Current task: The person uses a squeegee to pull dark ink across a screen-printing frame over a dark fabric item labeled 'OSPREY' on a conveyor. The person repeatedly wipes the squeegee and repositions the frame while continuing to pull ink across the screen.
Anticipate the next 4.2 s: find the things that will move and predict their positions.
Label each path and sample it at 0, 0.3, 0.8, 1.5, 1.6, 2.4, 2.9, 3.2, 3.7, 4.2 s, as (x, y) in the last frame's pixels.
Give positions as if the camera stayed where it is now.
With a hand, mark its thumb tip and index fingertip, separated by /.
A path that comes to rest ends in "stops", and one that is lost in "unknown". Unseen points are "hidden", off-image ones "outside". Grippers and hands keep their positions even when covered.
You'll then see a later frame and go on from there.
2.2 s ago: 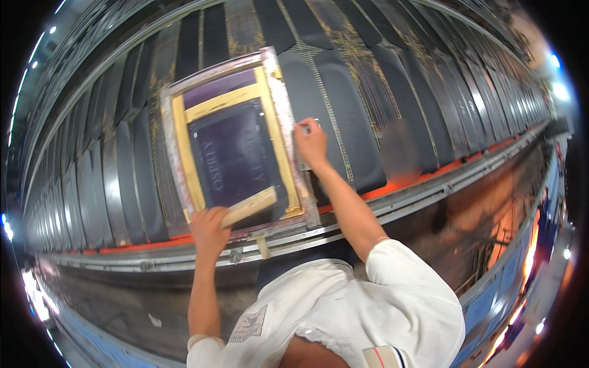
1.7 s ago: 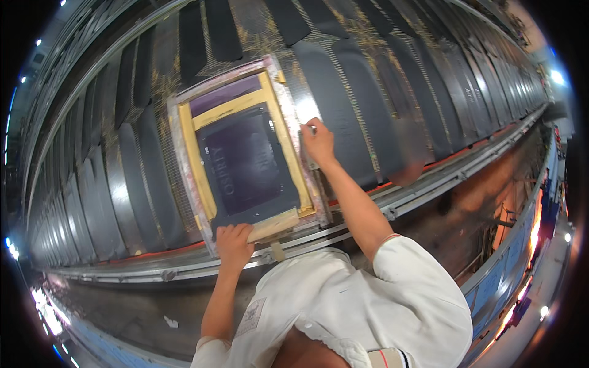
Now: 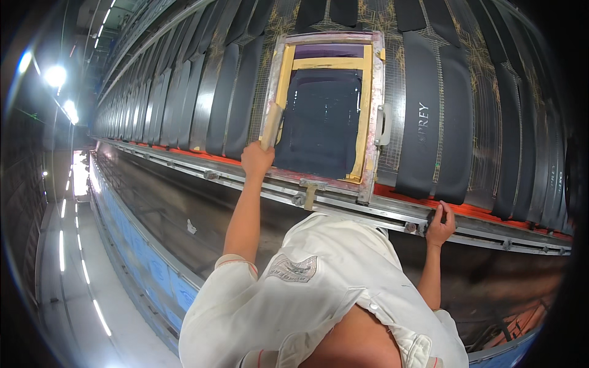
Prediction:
wooden-handled squeegee: (270, 131) (282, 124) (285, 95) (300, 113) (297, 122) (320, 103) (312, 105) (313, 78) (311, 58) (310, 76)
screen-printing frame: (322, 114) (322, 114) (322, 114) (322, 114) (322, 114) (322, 114) (323, 109) (323, 111) (316, 100) (316, 100)
left hand: (271, 146)/(264, 146) (290, 141)/(279, 142) (284, 115)/(274, 113) (283, 118)/(284, 112) (279, 112)/(291, 107) (313, 87)/(322, 89) (292, 99)/(298, 94) (297, 83)/(299, 77) (298, 65)/(298, 60) (294, 82)/(293, 76)
right hand: (440, 206)/(442, 202) (443, 201)/(444, 197) (442, 206)/(442, 203) (436, 198)/(437, 199) (434, 196)/(435, 196) (415, 173)/(417, 173) (373, 93)/(378, 90) (369, 95)/(375, 100) (326, 62)/(332, 51) (327, 82)/(331, 74)

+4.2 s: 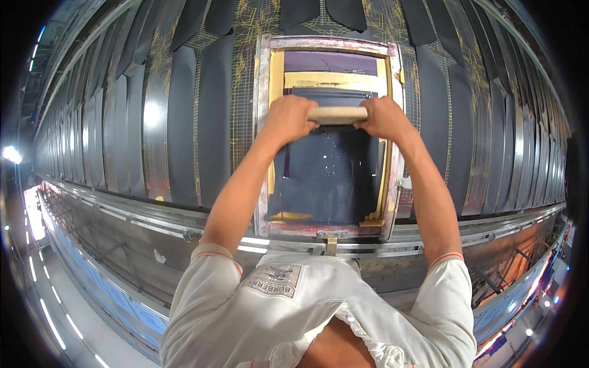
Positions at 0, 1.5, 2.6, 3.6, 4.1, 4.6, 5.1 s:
wooden-handled squeegee: (337, 115) (337, 184) (275, 215) (270, 114) (276, 154) (275, 160) (278, 106)
screen-printing frame: (329, 138) (329, 138) (268, 142) (259, 155) stops
left hand: (316, 125)/(312, 115) (310, 190)/(315, 180) (253, 224)/(256, 215) (245, 125)/(245, 115) (254, 162)/(251, 155) (251, 167)/(251, 158) (259, 120)/(255, 108)
right hand: (359, 125)/(363, 114) (360, 190)/(361, 182) (348, 131)/(350, 132) (290, 123)/(297, 102) (299, 161)/(303, 154) (300, 168)/(304, 159) (301, 118)/(307, 109)

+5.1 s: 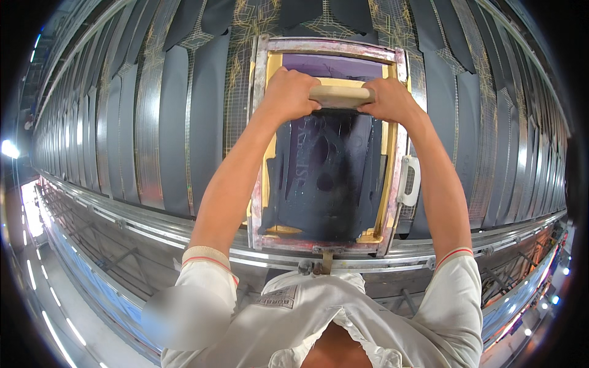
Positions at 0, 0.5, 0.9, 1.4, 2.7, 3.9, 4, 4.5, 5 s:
wooden-handled squeegee: (339, 96) (334, 200) (340, 207) (287, 202) (283, 71) (287, 49) (286, 60) (275, 192) (285, 202)
screen-printing frame: (329, 144) (329, 144) (338, 147) (281, 131) (284, 119) (284, 119) (284, 119) (284, 119) (300, 118)
left hand: (318, 107)/(313, 95) (303, 203)/(312, 192) (307, 213)/(317, 201) (261, 211)/(268, 201) (261, 85)/(253, 74) (264, 63)/(263, 46) (264, 74)/(263, 57) (248, 193)/(251, 182) (248, 202)/(255, 196)
right hand: (362, 111)/(366, 102) (358, 199)/(363, 182) (425, 139)/(426, 138) (367, 121)/(369, 123) (306, 86)/(309, 78) (309, 63)/(315, 54) (307, 72)/(313, 64) (290, 198)/(302, 180) (400, 114)/(401, 120)

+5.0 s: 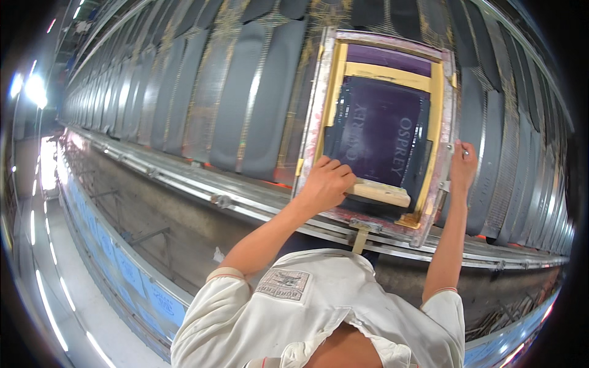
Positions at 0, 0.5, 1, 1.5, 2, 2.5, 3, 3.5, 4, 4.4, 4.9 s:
wooden-handled squeegee: (373, 191) (402, 223) (397, 215) (412, 94) (409, 103) (391, 181) (404, 77) (393, 188) (383, 210) (378, 205) (430, 236)
screen-printing frame: (380, 131) (394, 141) (389, 138) (386, 130) (386, 130) (386, 130) (386, 130) (386, 130) (382, 137) (382, 132) (423, 156)
left hand: (340, 187)/(350, 182) (377, 231)/(391, 223) (370, 214)/(380, 209) (390, 92)/(394, 84) (394, 108)/(393, 92) (374, 186)/(373, 177) (386, 82)/(379, 71) (364, 186)/(368, 182) (350, 207)/(363, 200) (350, 206)/(359, 197) (411, 240)/(425, 233)
right hand: (456, 142)/(455, 147) (471, 160)/(470, 164) (466, 151)/(466, 154) (448, 102)/(448, 89) (425, 118)/(429, 113) (410, 193)/(414, 186) (421, 93)/(423, 86) (404, 200)/(411, 191) (460, 149)/(462, 151) (461, 154)/(463, 153) (487, 175)/(486, 176)

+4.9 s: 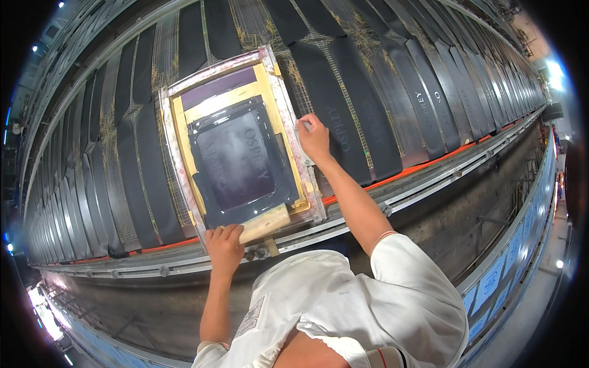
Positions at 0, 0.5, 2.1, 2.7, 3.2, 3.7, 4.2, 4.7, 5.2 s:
wooden-handled squeegee: (259, 226) (243, 184) (250, 207) (252, 212) (250, 214) (246, 212) (253, 207) (253, 206) (268, 206)
screen-printing frame: (237, 155) (240, 152) (254, 146) stops
left hand: (238, 241)/(241, 228) (219, 191)/(224, 184) (239, 209)/(241, 199) (244, 212)/(242, 202) (238, 212)/(236, 202) (239, 211)/(237, 202) (249, 209)/(249, 198) (249, 209)/(247, 196) (244, 219)/(246, 208)
right hand: (297, 121)/(301, 121) (297, 126)/(300, 118) (416, 181)/(414, 175) (417, 182)/(416, 177) (414, 181)/(413, 177) (413, 178)/(411, 173) (418, 178)/(415, 173) (418, 180)/(416, 174) (432, 190)/(433, 183)

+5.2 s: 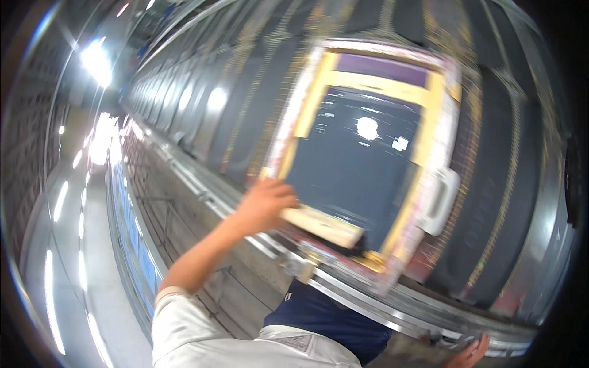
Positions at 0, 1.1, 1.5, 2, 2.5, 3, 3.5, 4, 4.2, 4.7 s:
wooden-handled squeegee: (318, 224) (247, 179) (261, 200) (304, 179) (348, 59) (331, 132) (309, 185) (345, 64) (341, 80) (297, 207)
screen-printing frame: (361, 156) (361, 156) (361, 156) (338, 139) (342, 142) stops
left hand: (279, 218)/(290, 208) (235, 194)/(241, 182) (250, 209)/(263, 195) (276, 179)/(273, 167) (325, 70)/(319, 58) (306, 144)/(300, 128) (286, 182)/(280, 171) (325, 76)/(313, 63) (319, 92)/(308, 79) (269, 201)/(276, 190)
right hand: (479, 334)/(485, 325) (393, 285)/(406, 285) (428, 277)/(441, 272) (415, 130)/(430, 130) (369, 75)/(375, 67) (351, 152)/(356, 140) (337, 195)/(340, 187) (367, 81)/(370, 71) (363, 99)/(365, 87) (340, 189)/(362, 174)

